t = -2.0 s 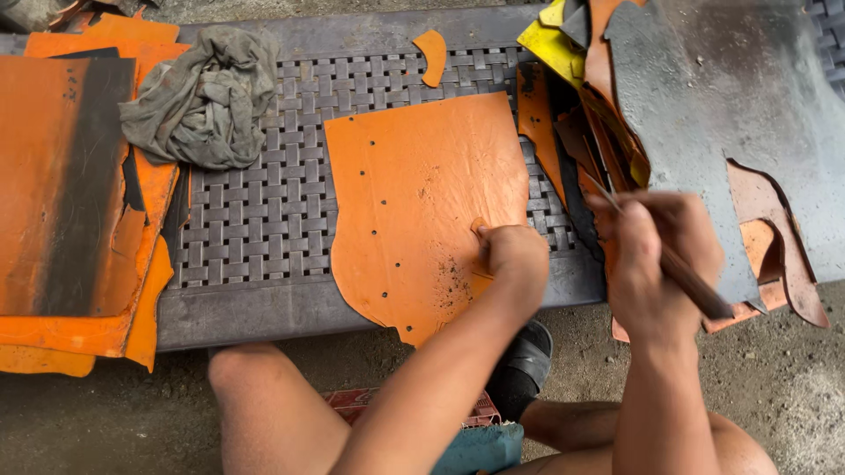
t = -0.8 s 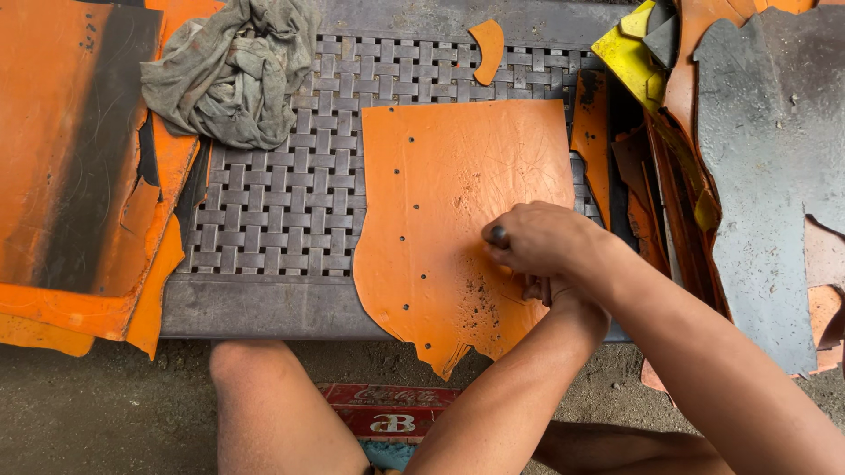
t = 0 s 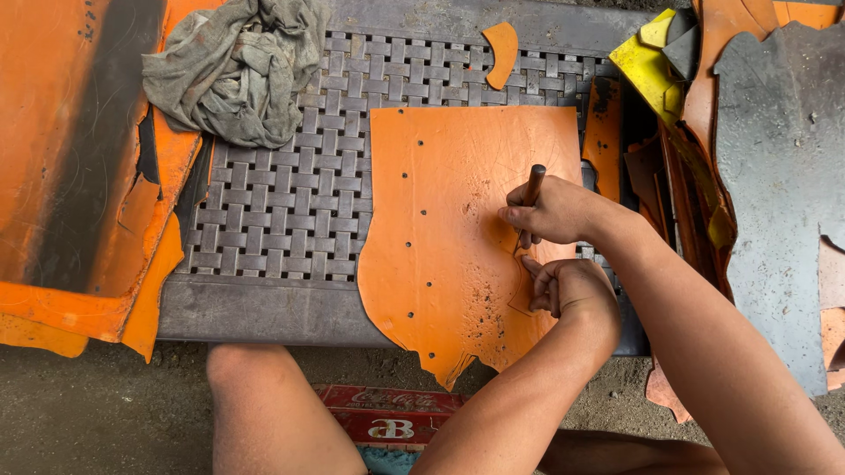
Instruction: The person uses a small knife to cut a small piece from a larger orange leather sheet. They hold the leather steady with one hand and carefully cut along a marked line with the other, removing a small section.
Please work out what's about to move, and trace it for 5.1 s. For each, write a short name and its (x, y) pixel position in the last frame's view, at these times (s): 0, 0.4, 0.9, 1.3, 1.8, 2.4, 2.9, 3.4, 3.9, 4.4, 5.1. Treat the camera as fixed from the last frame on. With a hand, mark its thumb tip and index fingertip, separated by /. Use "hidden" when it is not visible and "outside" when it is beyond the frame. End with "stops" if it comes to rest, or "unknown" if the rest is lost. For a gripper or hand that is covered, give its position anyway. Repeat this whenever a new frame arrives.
wooden-handled awl: (531, 201) (613, 197) (629, 368) (611, 353) (647, 338) (635, 360) (575, 335) stops
small tan curved template: (524, 268) (524, 261) (454, 332) (470, 324) (472, 338) (515, 301) (547, 286) stops
left hand: (553, 300)/(533, 286) (550, 301)/(533, 289) (484, 357)/(471, 322) (474, 359)/(454, 332) (454, 345)/(452, 325) (509, 333)/(503, 291) (550, 330)/(533, 285) (545, 325)/(534, 281) (545, 325)/(535, 281) (528, 312)/(534, 283) (520, 313)/(533, 282)
right hand: (506, 210)/(529, 231) (597, 181)/(591, 200) (605, 346)/(613, 329) (597, 329)/(599, 321) (625, 319)/(629, 309) (620, 345)/(624, 328) (553, 338)/(558, 299) (556, 338)/(558, 308) (557, 340)/(558, 314) (553, 340)/(558, 315) (549, 339)/(557, 315)

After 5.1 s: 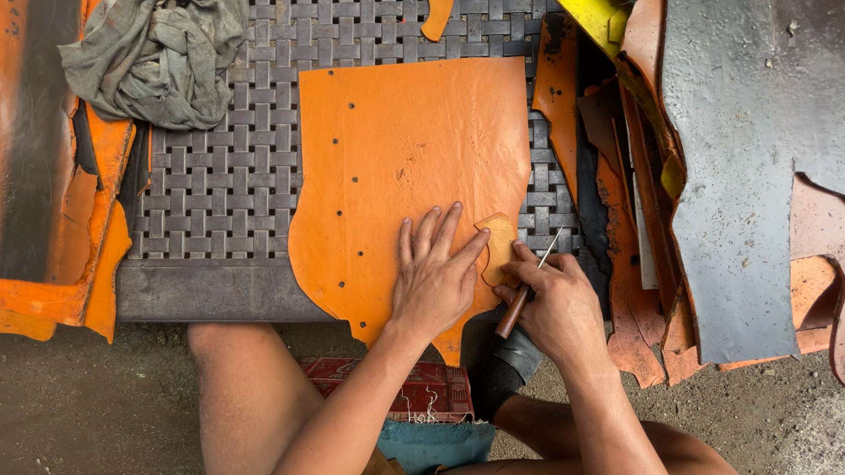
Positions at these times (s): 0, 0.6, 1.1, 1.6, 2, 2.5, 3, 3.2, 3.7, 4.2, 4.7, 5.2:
wooden-handled awl: (523, 290) (520, 294) (529, 286) (599, 188) (571, 184) (548, 280) (530, 377) (502, 367) (489, 350) (664, 306) (496, 203) (492, 199)
small tan curved template: (499, 245) (499, 245) (506, 229) (504, 226) (502, 229) (498, 225) hidden hidden hidden (486, 220) hidden hidden
left hand: (473, 267)/(485, 235) (485, 262)/(487, 233) (490, 272)/(500, 236) (479, 266)/(501, 230) (469, 270)/(499, 232) (478, 265)/(487, 241) (498, 248)/(494, 257) (512, 248)/(508, 254) (512, 254)/(508, 256) (517, 265)/(518, 260) (528, 271)/(522, 267) (529, 270)/(519, 265)
right hand: (498, 293)/(509, 268) (497, 293)/(509, 268) (503, 292)/(516, 269) (573, 160)/(543, 191) (542, 164)/(529, 194) (527, 241)/(521, 260) (514, 327)/(501, 317) (491, 329)/(489, 310) (475, 316)/(482, 312) (622, 239)/(583, 223) (461, 227)/(482, 240) (458, 225)/(480, 240)

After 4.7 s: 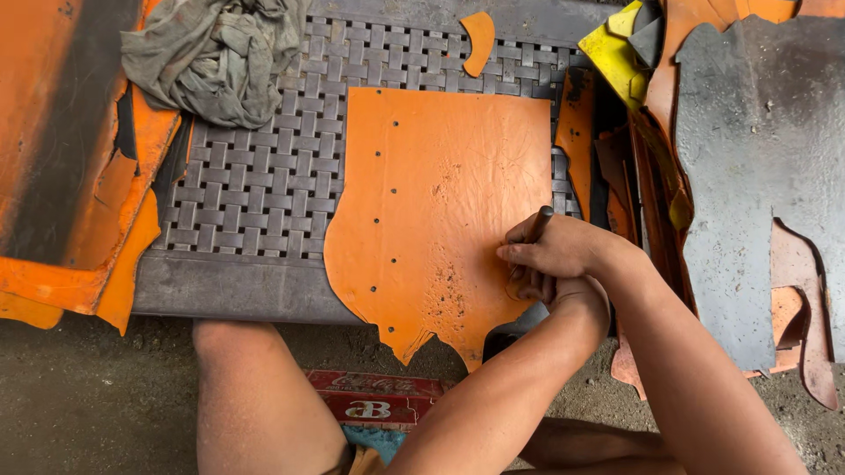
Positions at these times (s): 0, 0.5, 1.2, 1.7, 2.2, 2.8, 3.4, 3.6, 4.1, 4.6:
wooden-handled awl: (535, 234) (531, 230) (547, 194) (553, 179) (677, 366) (596, 360) (594, 352) (576, 342) (513, 269) (466, 311)
small tan curved template: hidden hidden (524, 266) (524, 266) (515, 273) (403, 315) (412, 281) (403, 285) (374, 261) (254, 251)
orange leather sheet with holes: (442, 218) (442, 218) (442, 218) (442, 218) (442, 218) (442, 218) (442, 218) (442, 218) (445, 183) (417, 189)
left hand: (549, 298)/(544, 294) (551, 297)/(541, 291) (550, 294)/(534, 288) (547, 286)/(533, 264) (544, 280)/(560, 299) (431, 391)/(402, 330) (430, 349)/(407, 283) (408, 344)/(397, 287) (379, 296)/(348, 277) (261, 282)/(245, 281)
right hand: (502, 252)/(518, 266) (499, 251)/(516, 266) (511, 193)/(520, 220) (518, 202)/(535, 219) (632, 331)/(629, 317) (555, 343)/(556, 321) (559, 344)/(559, 323) (542, 341)/(544, 322) (495, 267)/(522, 262) (451, 305)/(482, 296)

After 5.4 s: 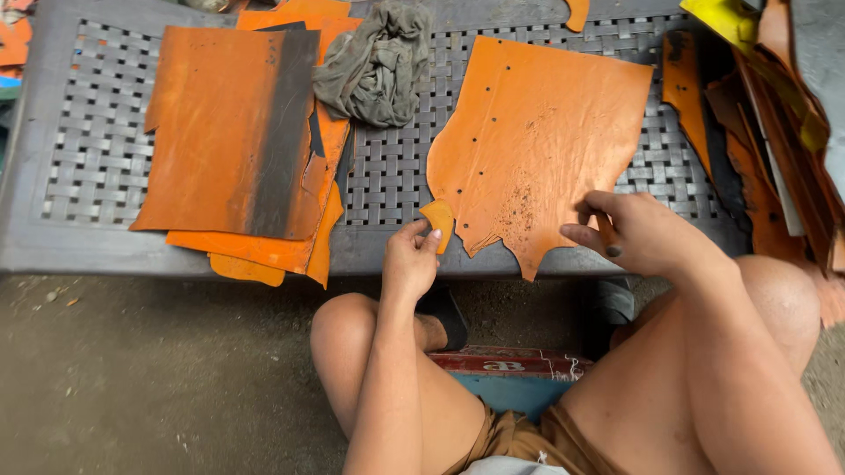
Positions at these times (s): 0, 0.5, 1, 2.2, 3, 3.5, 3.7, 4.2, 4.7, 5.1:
wooden-handled awl: (606, 234) (653, 272) (655, 236) (603, 207) (474, 252) stops
small tan curved template: (440, 222) (480, 222) (471, 215) (416, 222) stops
orange leather sheet with holes: (539, 148) (558, 139) (558, 139) (511, 173) (494, 171) stops
left hand: (437, 234)/(430, 228) (461, 214)/(460, 211) (450, 206)/(431, 191) (429, 245)/(398, 203) (426, 249)/(397, 207) (429, 254)/(402, 208) (425, 249)/(406, 211) (424, 246)/(405, 211) stops
right hand: (567, 233)/(584, 215) (615, 278)/(632, 270) (615, 243)/(630, 229) (574, 199)/(612, 198) (450, 253)/(443, 235) stops

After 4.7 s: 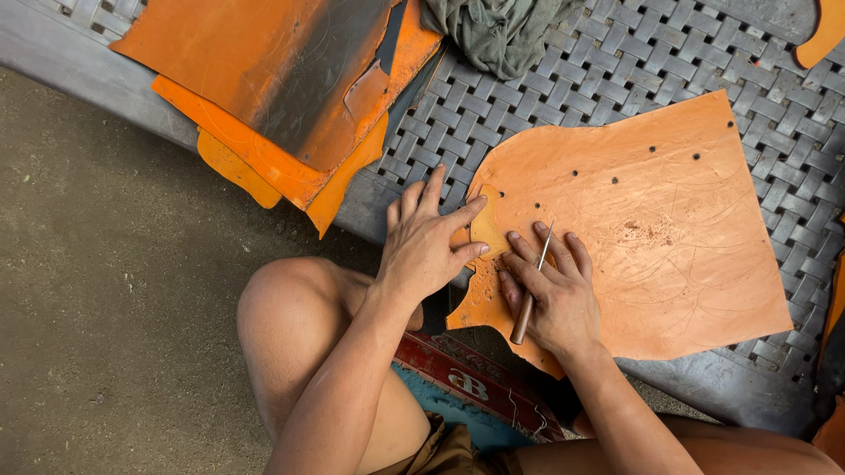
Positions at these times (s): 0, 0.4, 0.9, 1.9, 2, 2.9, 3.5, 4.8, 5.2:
left hand: (483, 252)/(482, 203) (484, 248)/(482, 204) (485, 246)/(482, 201) (485, 243)/(481, 201) (485, 242)/(480, 208) (490, 244)/(480, 197) (492, 244)/(488, 203) (496, 236)/(486, 196) (496, 235)/(487, 196)

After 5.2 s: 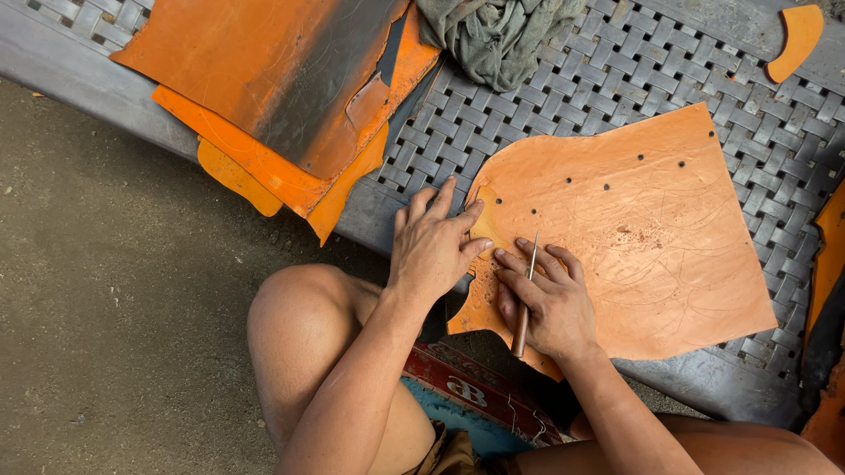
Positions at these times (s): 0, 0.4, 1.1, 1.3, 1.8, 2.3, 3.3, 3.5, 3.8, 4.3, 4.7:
wooden-handled awl: (526, 301) (526, 302) (529, 298) (532, 295) (531, 299) (529, 297) (552, 237) (545, 238) (540, 241) (528, 249) (565, 239)
small tan curved template: (486, 222) (485, 223) (486, 222) (488, 223) (486, 222) (485, 222) (492, 196) stops
left hand: (490, 245)/(479, 207) (490, 255)/(479, 205) (486, 254)/(481, 206) (485, 253)/(481, 206) (483, 254)/(479, 206) (482, 252)/(480, 205) (472, 228)/(466, 239) (470, 235)/(464, 244) (473, 235)/(466, 241) stops
right hand: (501, 288)/(500, 274) (501, 289)/(500, 273) (504, 284)/(504, 268) (507, 284)/(509, 266) (503, 283)/(507, 265) (504, 282)/(506, 264) (535, 210)/(522, 214) (528, 209)/(516, 216) (524, 209)/(512, 218) (516, 211)/(513, 219) (534, 223)/(521, 236)

